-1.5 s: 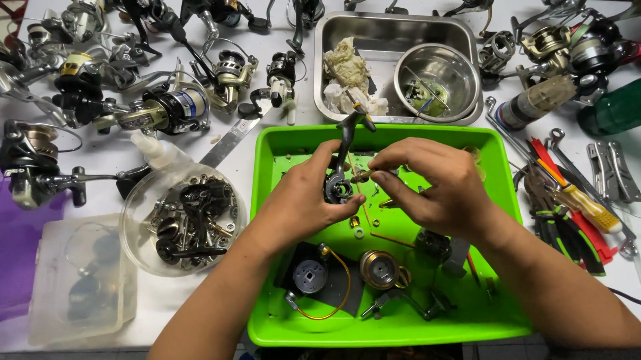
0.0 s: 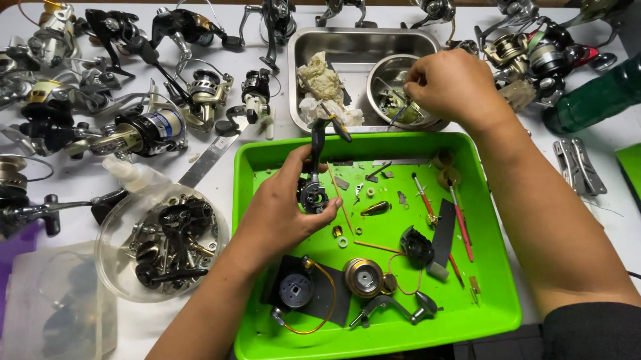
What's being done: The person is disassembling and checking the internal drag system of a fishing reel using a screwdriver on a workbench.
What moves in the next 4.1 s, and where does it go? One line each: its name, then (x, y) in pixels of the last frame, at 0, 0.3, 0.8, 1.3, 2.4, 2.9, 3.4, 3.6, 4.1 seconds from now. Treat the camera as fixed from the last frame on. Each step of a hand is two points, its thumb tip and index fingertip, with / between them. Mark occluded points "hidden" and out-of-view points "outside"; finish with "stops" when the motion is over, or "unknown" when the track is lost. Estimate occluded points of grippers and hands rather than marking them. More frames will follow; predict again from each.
dark fishing reel body with foot stem: (314, 188) (314, 189) (323, 192) (356, 198) (351, 210) (330, 186) (325, 173) (322, 170) (330, 176)
thin orange wooden stick: (379, 247) (379, 247) (379, 247) (379, 247) (379, 247) (379, 247) (379, 247) (363, 244) (434, 151)
left hand: (339, 205)/(318, 151) (340, 206)/(316, 150) (346, 219)/(341, 158) (327, 186)/(341, 166) (345, 234)/(366, 190) (343, 216)/(347, 164) (329, 199)/(324, 158) (323, 191)/(321, 152) (320, 190)/(325, 153)
right hand: (413, 86)/(411, 87) (404, 94)/(400, 94) (352, 121)/(337, 97) (352, 128)/(348, 122) (347, 135)/(353, 143) (383, 136)/(385, 129) (397, 246)/(398, 247) (382, 248)/(392, 246) (408, 162)/(413, 146)

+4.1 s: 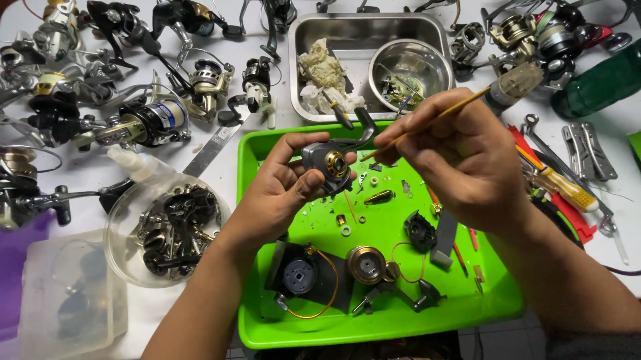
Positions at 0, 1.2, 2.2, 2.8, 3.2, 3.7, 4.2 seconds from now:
dark fishing reel body with foot stem: (332, 163) (337, 167) (355, 205) (432, 170) (407, 185) (355, 202) (354, 177)
thin orange wooden stick: (426, 124) (403, 150) (380, 122) (433, 100) (421, 113) (404, 126) (431, 87)
left hand: (322, 177)/(327, 141) (331, 183)/(333, 150) (352, 238)/(355, 190) (333, 193)/(361, 175) (328, 187)/(358, 164) (339, 196)/(362, 174) (343, 194)/(348, 161)
right hand: (408, 146)/(413, 129) (388, 160)/(400, 150) (376, 129)/(356, 136) (410, 103)/(400, 117) (402, 110)/(392, 119) (390, 133)/(379, 129) (424, 101)/(400, 85)

